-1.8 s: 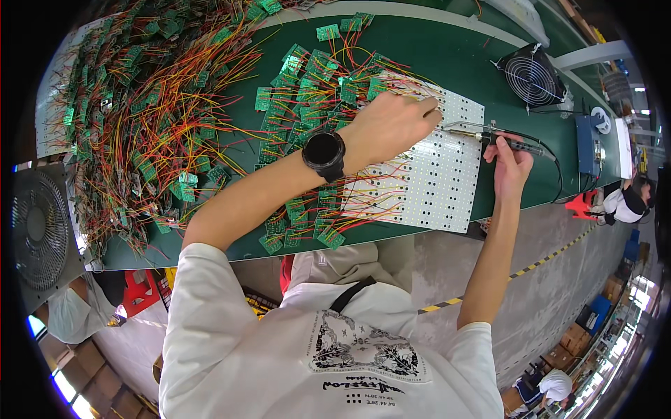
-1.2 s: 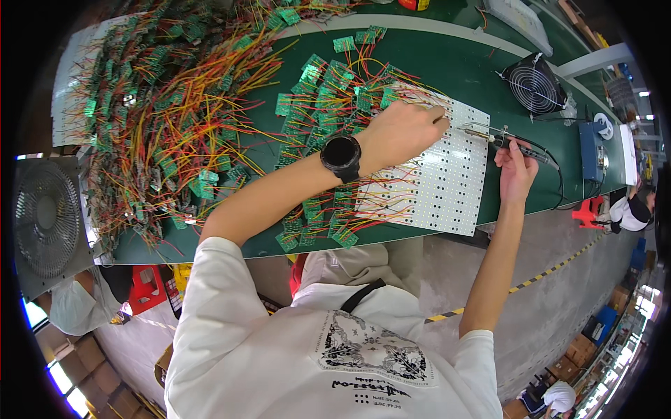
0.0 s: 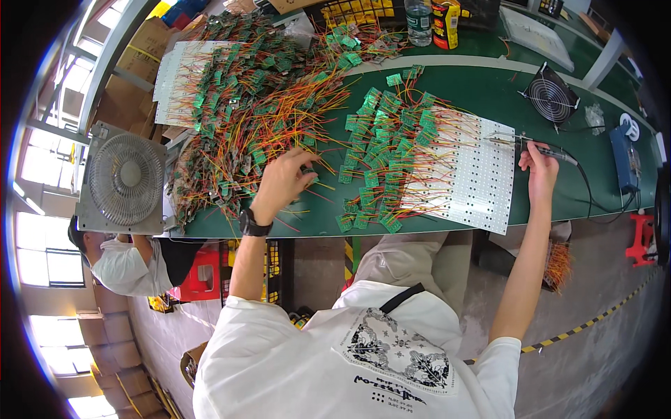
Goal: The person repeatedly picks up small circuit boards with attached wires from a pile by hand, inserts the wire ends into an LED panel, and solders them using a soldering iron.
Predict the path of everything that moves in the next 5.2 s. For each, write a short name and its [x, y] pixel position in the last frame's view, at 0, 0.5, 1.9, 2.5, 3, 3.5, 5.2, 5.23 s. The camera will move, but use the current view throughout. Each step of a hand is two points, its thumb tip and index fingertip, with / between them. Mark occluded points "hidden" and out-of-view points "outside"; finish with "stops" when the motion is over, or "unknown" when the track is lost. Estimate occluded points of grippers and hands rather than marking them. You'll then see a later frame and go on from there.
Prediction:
small green circuit board with wires: hidden hidden [291, 201] [340, 181] hidden hidden hidden hidden
left hand: [314, 175]/[316, 161] [302, 156]/[303, 154] [306, 199]/[309, 192] [342, 155]/[345, 162] [469, 149]/[467, 146] stops

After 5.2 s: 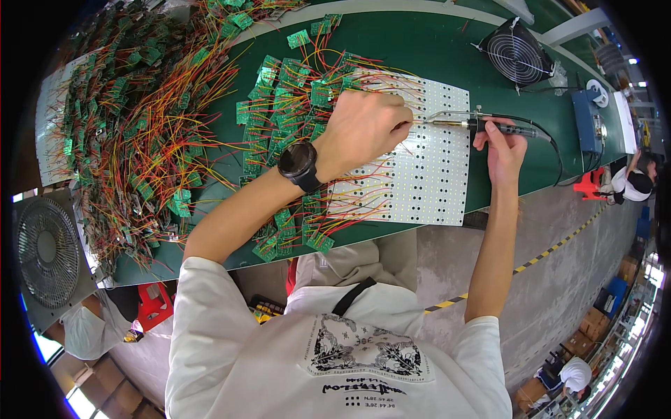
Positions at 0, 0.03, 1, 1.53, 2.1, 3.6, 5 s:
right hand: [489, 125]/[485, 117] [489, 125]/[485, 117] [489, 126]/[486, 117] [496, 124]/[492, 117] [498, 123]/[492, 115] [493, 138]/[490, 127] [501, 130]/[496, 122]

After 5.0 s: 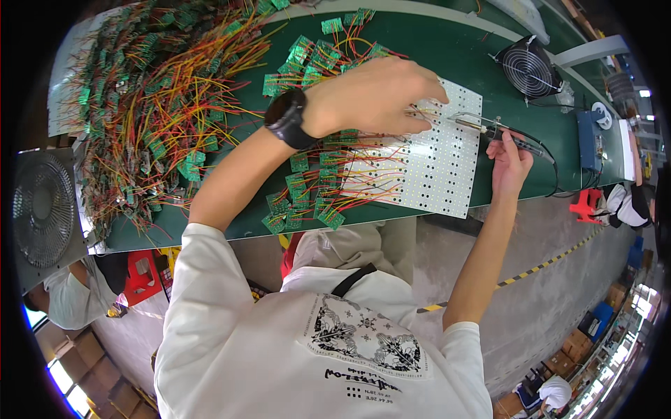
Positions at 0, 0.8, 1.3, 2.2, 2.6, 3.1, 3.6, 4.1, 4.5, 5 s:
small green circuit board with wires: hidden hidden hidden hidden [231, 200] [245, 192] [248, 193] [242, 195] [269, 176] [345, 154]
left hand: [425, 118]/[435, 101] [222, 173]/[216, 164] [217, 153]/[205, 143] [197, 147]/[191, 148] [244, 188]/[236, 186] [253, 191]/[246, 180] [242, 189]/[247, 180] [237, 195]/[239, 189] [266, 144]/[270, 135] [427, 86]/[435, 80]

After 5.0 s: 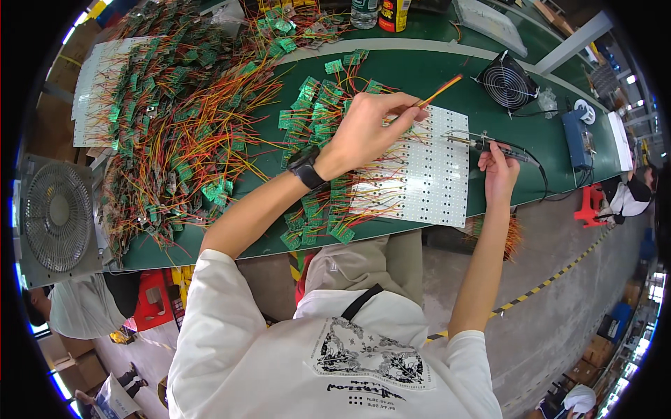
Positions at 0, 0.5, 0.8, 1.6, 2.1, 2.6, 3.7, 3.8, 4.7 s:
small green circuit board with wires: [352, 171] [411, 155] hidden hidden hidden hidden hidden hidden hidden
left hand: [414, 111]/[421, 105] [439, 120]/[446, 122] [423, 154]/[420, 150] [415, 148]/[410, 144] [414, 148]/[410, 144] [414, 147]/[410, 142] [420, 156]/[416, 148] [422, 159]/[418, 149] [421, 152]/[417, 147]

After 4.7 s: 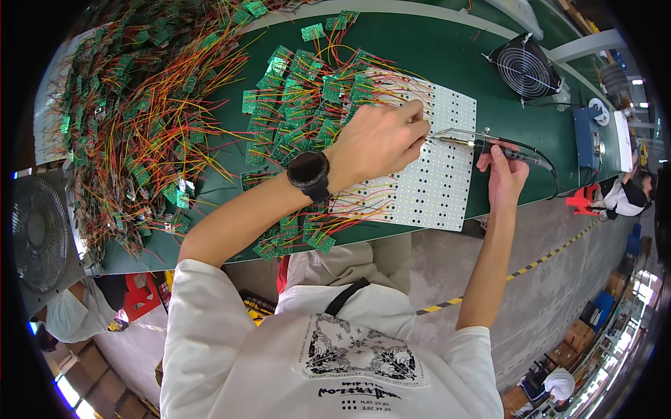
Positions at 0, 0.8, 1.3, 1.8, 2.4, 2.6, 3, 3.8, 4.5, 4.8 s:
left hand: [418, 141]/[414, 134] [416, 136]/[412, 131] [414, 136]/[411, 130] [416, 137]/[413, 131] [423, 151]/[419, 141] [422, 150]/[417, 139] [422, 153]/[430, 138] [419, 142]/[414, 134] unknown

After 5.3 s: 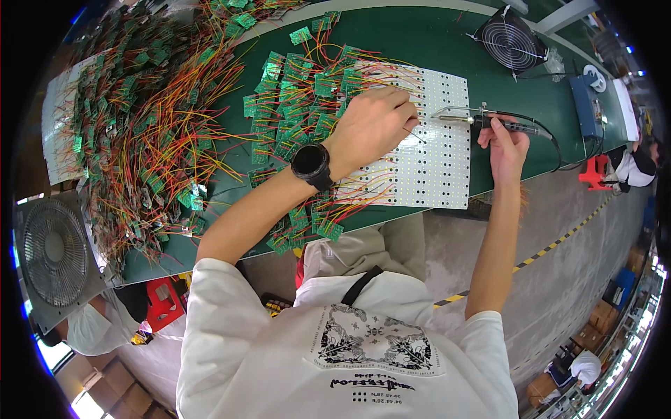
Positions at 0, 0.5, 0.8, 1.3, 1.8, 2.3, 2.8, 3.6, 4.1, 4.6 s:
soldering iron: [493, 123] [494, 115] [490, 113] [499, 112] [495, 109] [494, 109] [500, 115] [498, 119] [499, 124] [506, 134]
small green circuit board with wires: hidden hidden hidden hidden hidden [171, 228] [221, 252] hidden hidden hidden
left hand: [414, 124]/[409, 116] [365, 184]/[371, 173] [215, 208]/[209, 207] [206, 205]/[191, 197] [217, 222]/[205, 218] [174, 211]/[172, 204] [217, 226]/[223, 224] [398, 161]/[399, 154] [410, 139]/[408, 133] [410, 143]/[414, 132]
right hand: [495, 122]/[491, 114] [499, 116]/[494, 108] [496, 113]/[490, 106] [502, 111]/[497, 103] [498, 108]/[493, 104] [497, 109]/[493, 106] [505, 112]/[502, 108] [501, 117]/[497, 111] [500, 120]/[497, 115] [508, 133]/[505, 124]

